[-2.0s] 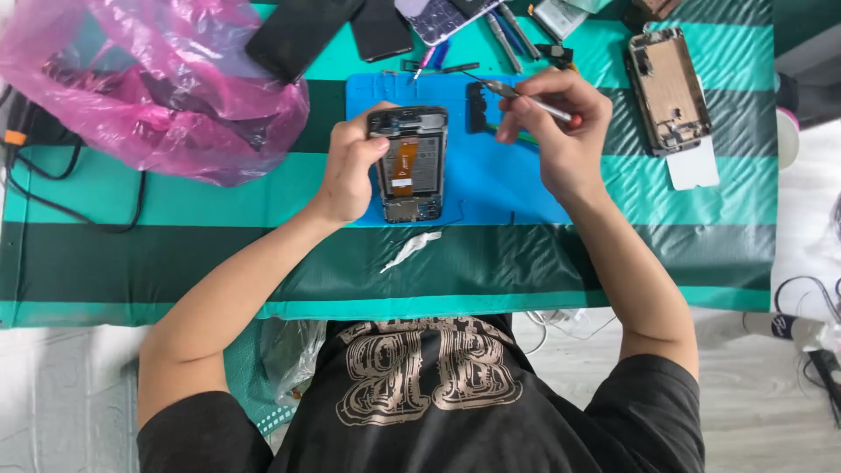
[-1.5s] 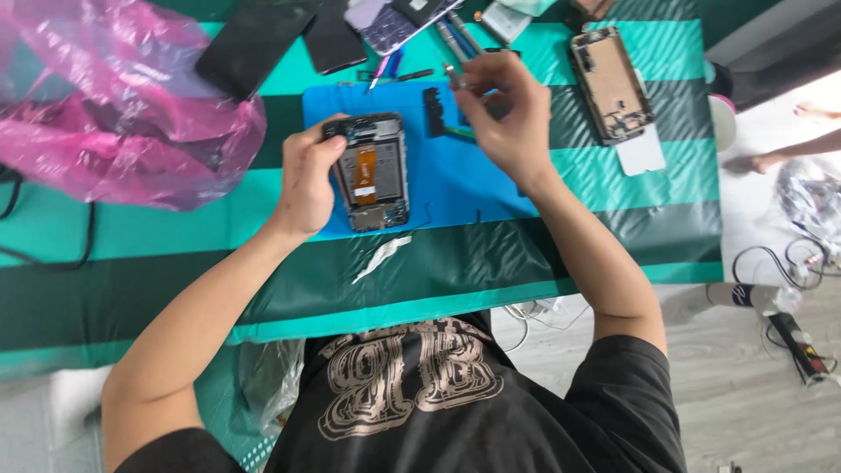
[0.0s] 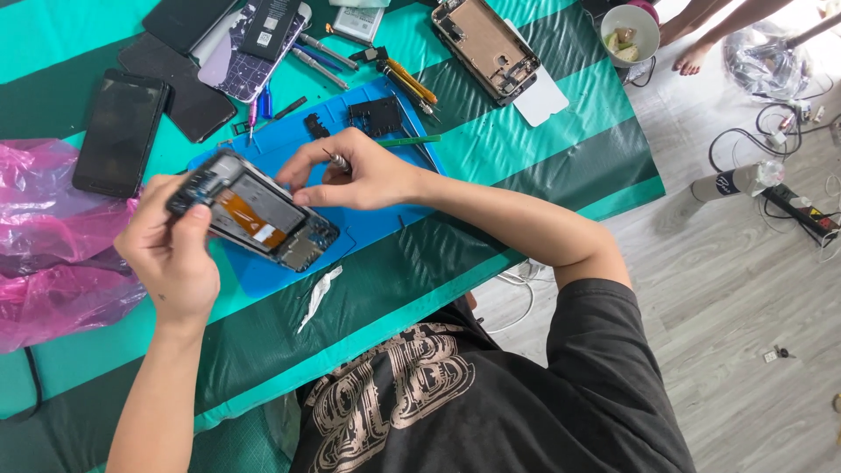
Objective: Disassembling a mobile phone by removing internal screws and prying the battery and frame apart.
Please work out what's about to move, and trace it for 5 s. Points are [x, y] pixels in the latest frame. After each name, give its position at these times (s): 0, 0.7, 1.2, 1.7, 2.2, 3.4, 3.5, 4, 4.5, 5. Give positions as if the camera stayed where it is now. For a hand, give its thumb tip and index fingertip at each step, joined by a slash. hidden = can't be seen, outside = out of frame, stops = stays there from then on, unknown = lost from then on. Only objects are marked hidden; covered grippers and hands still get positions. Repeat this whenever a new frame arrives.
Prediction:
opened phone with battery and orange flex cable: [255, 210] [233, 168] [259, 163] [266, 167] [269, 170] [279, 168] [275, 165] [277, 167] [272, 151] [279, 154]
small blue phone motherboard: [307, 246] [301, 179] [316, 146] [320, 144] [321, 143] stops
left hand: [200, 206]/[208, 189] [179, 195]/[172, 159] [180, 178]/[201, 183] [203, 198]/[208, 183] [206, 189]/[212, 189] [247, 215]/[233, 190] [237, 214]/[223, 184] [253, 217]/[227, 179] [224, 189]/[218, 165] [235, 195]/[215, 173]
right hand: [297, 202]/[282, 185] [299, 200]/[272, 125] [326, 150]/[285, 111] [341, 149]/[286, 107] [341, 142]/[289, 109] [345, 140]/[294, 107] [346, 143]/[293, 107] [338, 164]/[289, 111] [337, 161]/[299, 100] [335, 161]/[300, 100]

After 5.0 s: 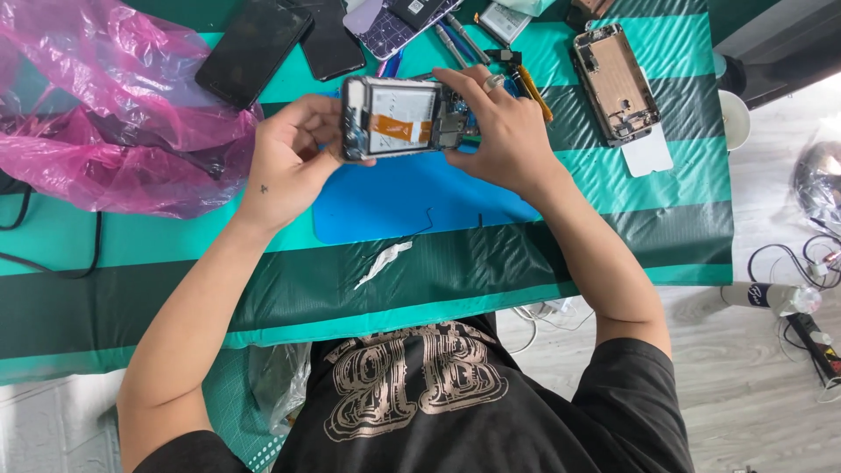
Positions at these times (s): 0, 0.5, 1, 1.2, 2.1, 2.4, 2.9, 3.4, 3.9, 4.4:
opened phone with battery and orange flex cable: [407, 118] [449, 169] [441, 159] [433, 161] [417, 135] [417, 132] [409, 119] [391, 119] [400, 180] hidden
left hand: [364, 142]/[355, 115] [439, 230]/[431, 226] [427, 223]/[426, 197] [408, 191]/[414, 181] [386, 174]/[376, 141] [385, 171]/[379, 147] [367, 143]/[363, 115] [355, 144]/[357, 121] [327, 133]/[326, 115] [338, 126]/[337, 118]
right hand: [443, 142]/[441, 75] [416, 125]/[450, 103] [415, 126]/[442, 96] [422, 119]/[438, 92] [432, 137]/[432, 80] [447, 127]/[441, 73] [443, 135]/[437, 70] [440, 142]/[435, 73] [435, 144]/[426, 117] unknown

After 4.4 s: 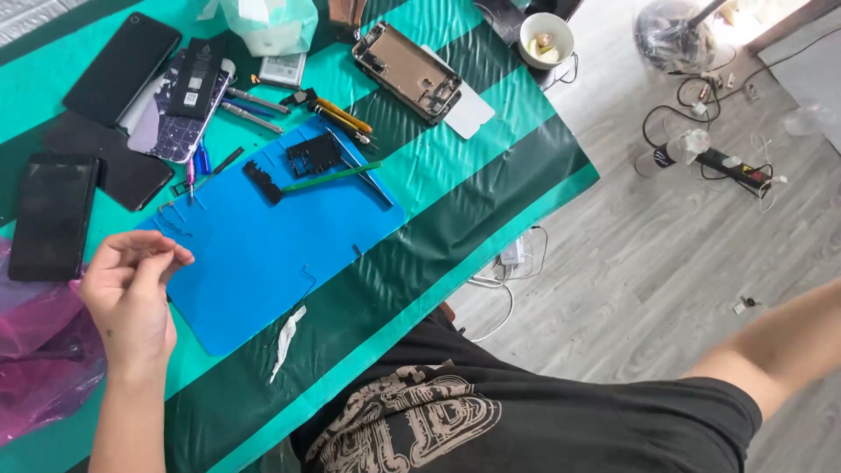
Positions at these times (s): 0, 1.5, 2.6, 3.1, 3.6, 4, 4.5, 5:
opened phone with battery and orange flex cable: hidden [197, 196] [202, 209] [184, 264] [193, 261] [193, 258] [114, 245] [136, 261]
green plastic pry tool: [330, 176] [330, 176] [330, 176] [330, 176] [330, 176] [330, 176] [292, 199] [176, 199]
small blue phone motherboard: hidden [254, 167] [260, 183] [235, 224] [235, 218] [235, 213] [196, 244] [192, 302]
left hand: [170, 246]/[162, 241] [150, 246]/[162, 227] [190, 281]/[157, 232] [239, 279]/[153, 229] [246, 267]/[167, 228] [244, 264]/[161, 226] [103, 282]/[85, 234] [64, 292]/[147, 220]

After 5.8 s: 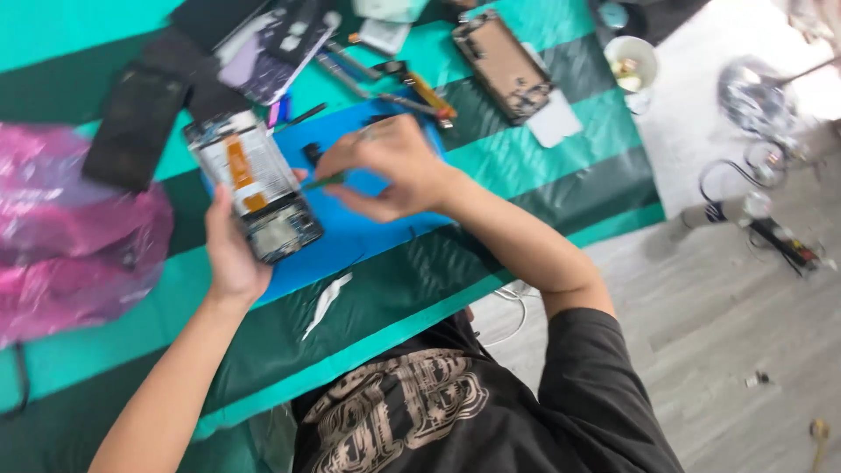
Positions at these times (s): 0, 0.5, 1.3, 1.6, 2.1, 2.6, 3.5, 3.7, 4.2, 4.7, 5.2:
opened phone with battery and orange flex cable: [252, 185] [248, 183] [246, 183] [231, 180] [209, 184] [210, 186] [185, 139] [190, 132] [189, 134] [169, 141] [176, 141]
green plastic pry tool: [328, 180] [361, 200] [358, 209] [343, 193] [309, 193] [287, 239] [274, 169] [265, 175] [243, 189] [239, 193] [232, 189]
small blue phone motherboard: [282, 231] [278, 227] [279, 226] [273, 228] [267, 232] [263, 235] [237, 181] [240, 175] [240, 172] [224, 178] [231, 175]
left hand: [208, 184]/[265, 153] [216, 183]/[254, 145] [215, 183]/[252, 144] [185, 188]/[222, 137] [142, 197]/[235, 150] [144, 204]/[224, 148] [217, 191]/[225, 140] [220, 189]/[219, 137] [214, 181]/[215, 133] [193, 187]/[201, 141] [198, 185]/[196, 136]
right hand: [324, 184]/[315, 175] [335, 204]/[319, 194] [346, 215]/[324, 207] [330, 201]/[332, 192] [340, 198]/[363, 190] [326, 240]/[336, 235] [311, 163]/[312, 153] [304, 170]/[306, 162] [292, 187]/[294, 178] [289, 193]/[293, 186] [288, 194]/[292, 187]

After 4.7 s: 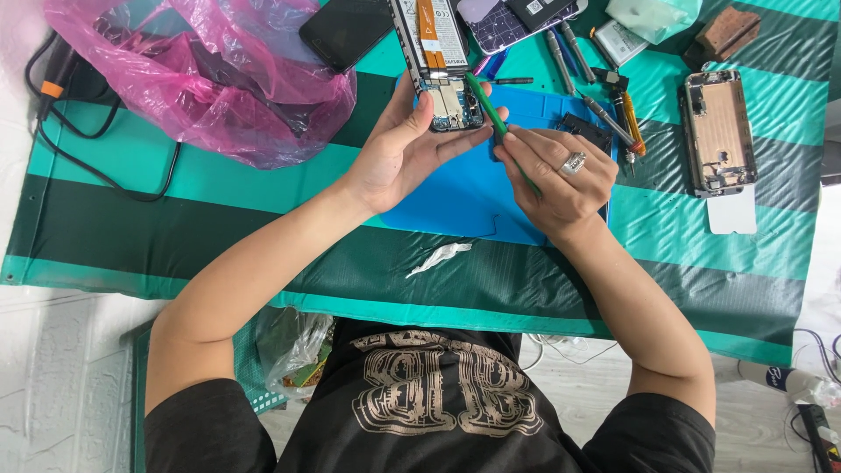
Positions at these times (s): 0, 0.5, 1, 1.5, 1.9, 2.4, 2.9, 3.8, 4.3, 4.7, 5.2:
opened phone with battery and orange flex cable: [435, 46] [428, 47] [424, 47] [440, 43] [444, 46] [430, 39] [485, 70] [492, 89] [486, 92] [496, 115] [501, 122]
green plastic pry tool: [502, 130] [490, 122] [486, 124] [527, 113] [535, 102] [538, 107] [526, 104] [528, 118] [522, 118] [533, 121] [547, 124]
small blue phone motherboard: [453, 104] [450, 103] [448, 103] [452, 100] [450, 102] [436, 85] [460, 127] [460, 140] [457, 140] [459, 156] [460, 163]
left hand: [429, 98]/[453, 60] [426, 98]/[439, 52] [423, 97]/[438, 60] [425, 94]/[445, 48] [424, 104]/[454, 47] [416, 90]/[433, 28] [433, 111]/[467, 68] [439, 102]/[495, 111] [443, 106]/[488, 102] [457, 115]/[496, 136] [462, 120]/[496, 141]
right hand: [494, 147]/[502, 143] [487, 147]/[495, 143] [483, 147]/[491, 146] [530, 120]/[532, 117] [542, 118]/[544, 103] [554, 121]/[545, 101] [556, 113]/[544, 102] [516, 123]/[519, 107] [515, 122]/[516, 107] [524, 125]/[528, 117] [528, 131]/[560, 115]

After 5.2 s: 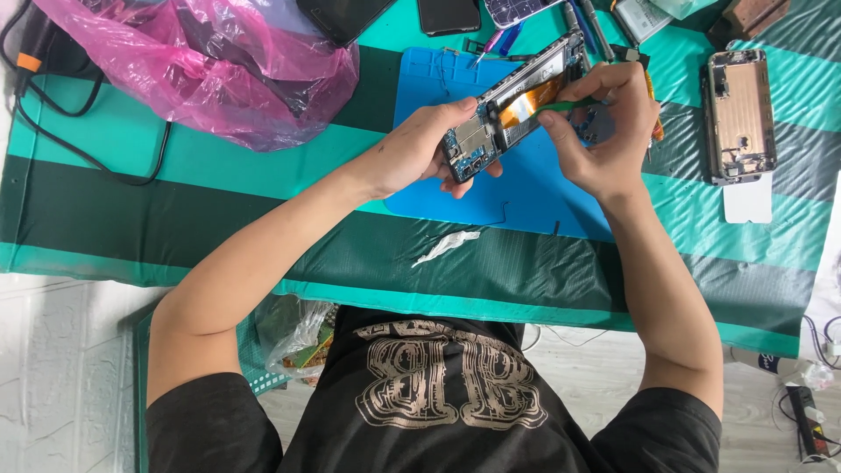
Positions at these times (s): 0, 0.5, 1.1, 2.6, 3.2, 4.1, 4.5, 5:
opened phone with battery and orange flex cable: [515, 104] [514, 107] [512, 103] [515, 115] [529, 94] [546, 90] [557, 95] [540, 80]
green plastic pry tool: [565, 106] [564, 105] [553, 111] [542, 157] [651, 125] [576, 189] [659, 156] hidden
small blue phone motherboard: [470, 147] [470, 147] [469, 144] [468, 150] [471, 144] [483, 138] [531, 171] [543, 185]
left hand: [474, 101]/[509, 124] [472, 99]/[508, 124] [471, 97]/[506, 126] [480, 114]/[499, 144] [475, 116]/[513, 111] [478, 134]/[517, 125] [505, 168]/[526, 92] [496, 144]/[515, 82]
right hand: [544, 113]/[579, 96] [541, 112]/[582, 88] [539, 116]/[582, 86] [541, 109]/[540, 94] [594, 73]/[606, 80] [599, 123]/[601, 128] [628, 86]/[643, 95] [589, 90]/[609, 70]

